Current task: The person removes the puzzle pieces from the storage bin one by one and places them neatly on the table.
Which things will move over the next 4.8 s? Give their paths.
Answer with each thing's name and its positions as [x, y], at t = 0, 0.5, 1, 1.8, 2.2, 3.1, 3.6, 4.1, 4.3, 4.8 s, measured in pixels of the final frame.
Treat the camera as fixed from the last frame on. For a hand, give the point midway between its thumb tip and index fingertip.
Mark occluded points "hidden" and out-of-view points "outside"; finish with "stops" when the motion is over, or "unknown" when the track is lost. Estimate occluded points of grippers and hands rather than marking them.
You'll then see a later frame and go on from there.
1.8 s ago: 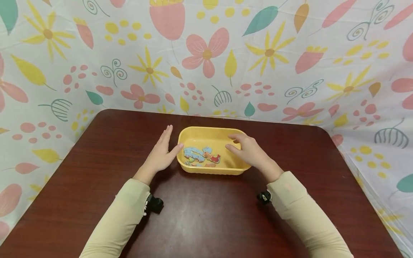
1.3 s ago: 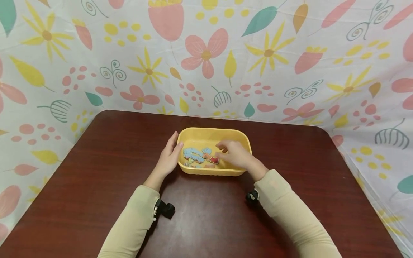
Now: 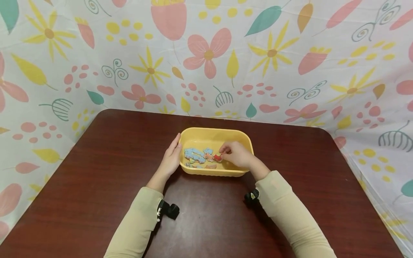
red and white puzzle piece: [218, 158] [220, 152] [227, 145] [238, 139] [244, 137] [254, 139] [259, 143] [261, 147] stops
right hand: [227, 155] [230, 149] [237, 143] [248, 136] [255, 135] [264, 137] [270, 140] [272, 143] stops

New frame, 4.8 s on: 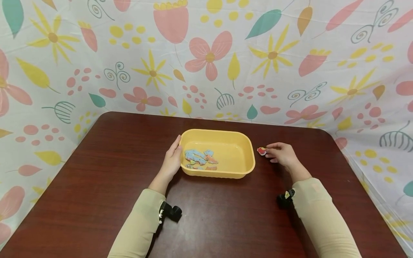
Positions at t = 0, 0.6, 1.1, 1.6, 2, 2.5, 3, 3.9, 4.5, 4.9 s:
right hand: [273, 147] [276, 147] [278, 146] [278, 144] [274, 141] [261, 138] [247, 138] [224, 147] [219, 156] [219, 160]

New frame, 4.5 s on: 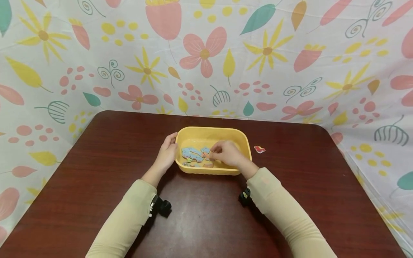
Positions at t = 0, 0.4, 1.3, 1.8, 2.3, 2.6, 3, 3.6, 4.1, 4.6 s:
peach patterned puzzle piece: [208, 156] [207, 155] [207, 155] [210, 153] [214, 150] [220, 147] [226, 144] [240, 142] [246, 141] [256, 142]
right hand: [216, 154] [216, 157] [217, 157] [218, 153] [224, 148] [229, 145] [236, 141] [250, 137] [257, 138] [267, 138]

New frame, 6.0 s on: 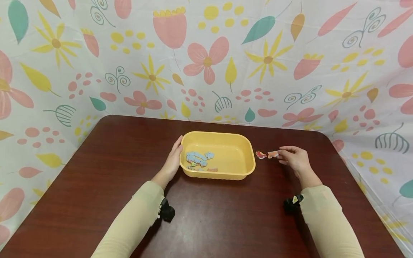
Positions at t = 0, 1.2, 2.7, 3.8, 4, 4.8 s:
right hand: [286, 149] [286, 148] [271, 142] [232, 148] [227, 152] [223, 165]

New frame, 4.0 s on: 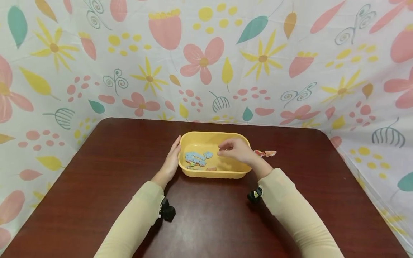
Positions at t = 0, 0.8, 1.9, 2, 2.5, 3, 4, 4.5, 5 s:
orange puzzle piece: [211, 169] [211, 169] [210, 167] [210, 167] [210, 166] [212, 162] [223, 148] [235, 141] [245, 140]
right hand: [225, 151] [221, 164] [219, 166] [219, 166] [218, 166] [221, 164] [230, 147] [240, 141] [250, 139]

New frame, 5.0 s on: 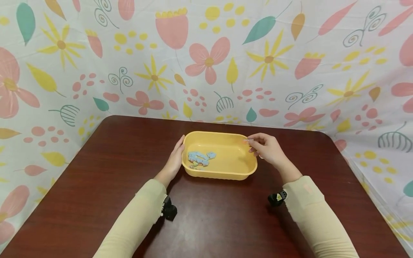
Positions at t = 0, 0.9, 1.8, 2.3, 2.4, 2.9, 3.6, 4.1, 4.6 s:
orange puzzle piece: [249, 141] [264, 144] [279, 148] [283, 151] [284, 151] [286, 154] stops
right hand: [254, 140] [272, 142] [290, 145] [294, 148] [295, 149] [296, 151] [294, 152] [296, 152] [294, 149]

